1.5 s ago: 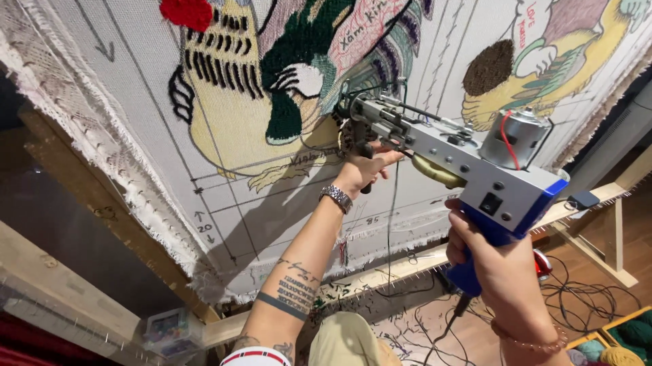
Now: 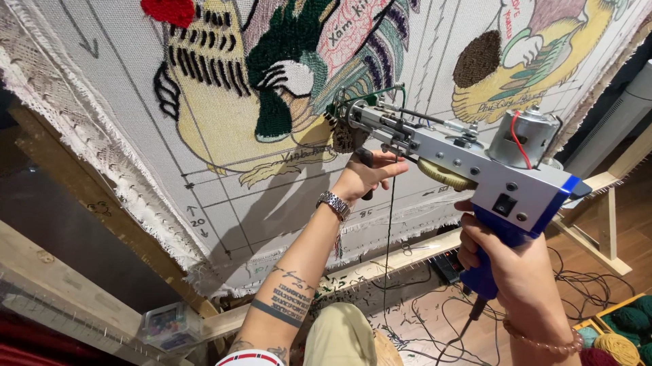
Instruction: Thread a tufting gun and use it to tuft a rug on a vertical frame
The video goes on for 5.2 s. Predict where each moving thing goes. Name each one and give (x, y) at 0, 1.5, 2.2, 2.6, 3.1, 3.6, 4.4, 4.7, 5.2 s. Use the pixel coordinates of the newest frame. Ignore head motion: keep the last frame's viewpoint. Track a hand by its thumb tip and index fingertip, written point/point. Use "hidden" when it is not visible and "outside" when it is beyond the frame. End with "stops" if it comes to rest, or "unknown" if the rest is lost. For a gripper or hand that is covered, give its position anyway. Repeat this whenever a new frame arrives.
silver and blue tufting gun: (481, 171) (500, 174) (505, 181) (496, 174) (443, 152) (431, 143) (522, 179) (516, 181) (496, 175)
dark green yarn strand: (392, 203) (403, 207) (405, 215) (397, 210) (377, 191) (372, 179) (415, 214) (419, 218) (402, 211)
left hand: (405, 165)/(400, 163) (409, 156)/(412, 165) (417, 173)/(414, 171) (411, 168)/(406, 170) (386, 145)/(380, 143) (381, 134)/(371, 136) (428, 164)/(426, 164) (428, 171)/(424, 169) (414, 170)/(404, 168)
right hand: (465, 221)/(457, 206) (486, 225)/(477, 211) (494, 236)/(481, 217) (483, 226)/(476, 211) (424, 202)/(423, 191) (410, 185)/(409, 179) (507, 235)/(495, 220) (504, 240)/(490, 222) (482, 228)/(473, 213)

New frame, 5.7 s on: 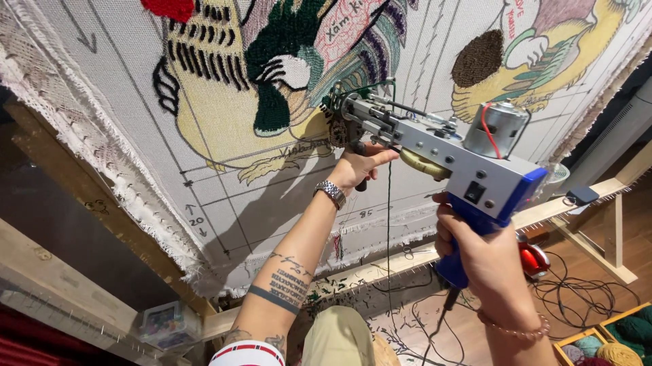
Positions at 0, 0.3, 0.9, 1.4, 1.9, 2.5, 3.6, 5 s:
silver and blue tufting gun: (456, 163) (437, 152) (440, 150) (510, 191) (527, 200) (497, 188) (436, 148) (499, 189)
dark green yarn strand: (389, 198) (376, 187) (386, 184) (396, 224) (419, 230) (397, 220) (387, 184) (399, 219)
left hand: (398, 155)/(391, 158) (385, 145)/(373, 157) (390, 139)/(387, 147) (417, 167)/(414, 177) (425, 178)/(421, 187) (409, 168)/(398, 177) (386, 136)/(386, 140) (417, 175)/(414, 176)
right hand: (442, 213)/(438, 201) (421, 197)/(419, 188) (424, 193)/(421, 184) (491, 247)/(488, 237) (508, 259)/(508, 248) (478, 241)/(471, 225) (419, 194)/(416, 185) (483, 242)/(471, 225)

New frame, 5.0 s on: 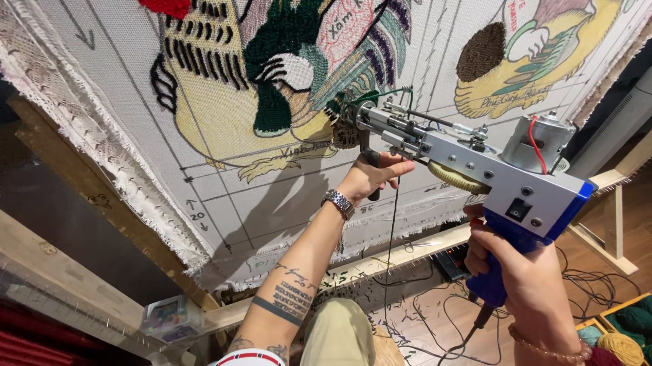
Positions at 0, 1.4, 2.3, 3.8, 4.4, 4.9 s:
silver and blue tufting gun: (492, 177) (442, 142) (557, 202) (549, 236) (547, 238) (545, 229)
dark green yarn strand: (394, 208) (383, 176) (435, 229) (445, 248) (450, 250) (443, 243)
left hand: (412, 165)/(409, 167) (387, 132)/(388, 132) (446, 184)/(445, 177) (347, 109)/(346, 108) (342, 105)/(341, 103) (370, 158)/(373, 159)
right hand: (475, 227)/(464, 212) (422, 186)/(418, 175) (531, 265)/(528, 260) (527, 293)/(519, 280) (524, 296)/(523, 284) (523, 287)/(518, 273)

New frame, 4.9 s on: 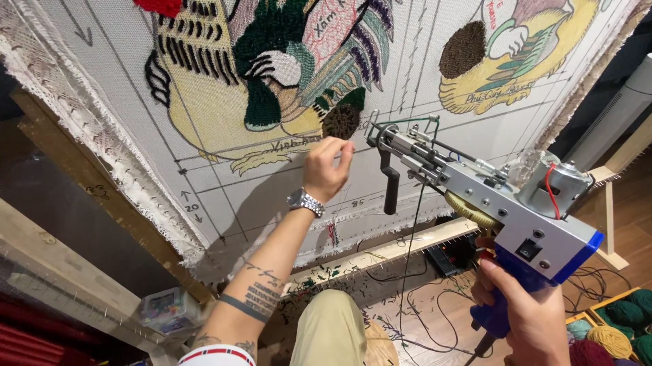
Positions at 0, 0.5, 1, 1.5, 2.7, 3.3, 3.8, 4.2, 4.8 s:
silver and blue tufting gun: (503, 207) (477, 183) (463, 171) (453, 162) (407, 132) (448, 148) (499, 167) (474, 168) (444, 150)
dark green yarn strand: (415, 224) (393, 211) (383, 205) (376, 198) (364, 161) (386, 179) (403, 199) (398, 201) (384, 188)
left hand: (352, 148)/(356, 149) (400, 169)/(399, 168) (389, 167)/(388, 169) (383, 164)/(381, 165) (365, 129)/(364, 130) (380, 149)/(391, 140) (410, 166)/(413, 166) (400, 168)/(404, 166) (386, 153)/(389, 148)
right hand: (483, 260)/(481, 249) (459, 232)/(460, 222) (445, 219)/(439, 206) (433, 208)/(428, 195) (385, 169)/(385, 162) (424, 191)/(420, 178) (474, 223)/(473, 210) (456, 219)/(450, 203) (422, 199)/(418, 186)

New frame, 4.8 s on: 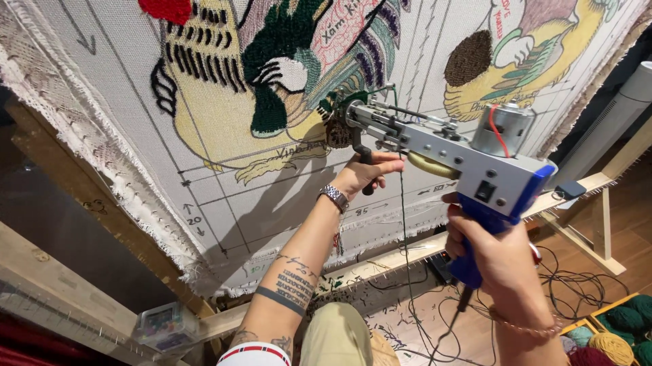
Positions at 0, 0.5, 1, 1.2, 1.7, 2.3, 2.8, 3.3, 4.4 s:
silver and blue tufting gun: (467, 163) (422, 151) (426, 142) (434, 143) (497, 173) (523, 202) (549, 212) (531, 210) (506, 193)
dark green yarn strand: (402, 201) (388, 185) (395, 174) (408, 170) (431, 206) (438, 231) (450, 225) (448, 226) (428, 222)
left hand: (402, 164)/(403, 159) (378, 144)/(375, 144) (381, 134)/(381, 134) (385, 134)/(383, 141) (417, 166)/(424, 165) (443, 194)/(446, 197) (408, 172)/(403, 168) (346, 109)/(342, 106) (419, 185)/(421, 178)
right hand: (450, 216)/(444, 202) (404, 187)/(402, 182) (408, 179)/(408, 173) (413, 181)/(412, 176) (483, 222)/(475, 204) (512, 260)/(502, 243) (529, 266)/(531, 253) (515, 261)/(510, 247) (493, 239)/(489, 221)

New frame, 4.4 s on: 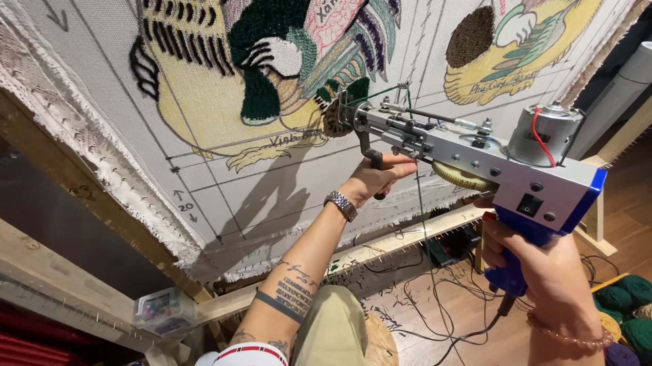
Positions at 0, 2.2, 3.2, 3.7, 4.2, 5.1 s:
silver and blue tufting gun: (501, 175) (482, 234) (392, 232) (388, 233) (395, 231) (457, 205)
dark green yarn strand: (421, 205) (397, 281) (484, 320) hidden hidden (406, 272)
left hand: (413, 168)/(415, 161) (396, 230)/(397, 236) (348, 235)/(341, 245) (348, 237)/(347, 256) (353, 238)/(352, 251) (392, 215)/(387, 221)
right hand: (486, 222)/(482, 204) (475, 326)/(443, 299) outside unknown

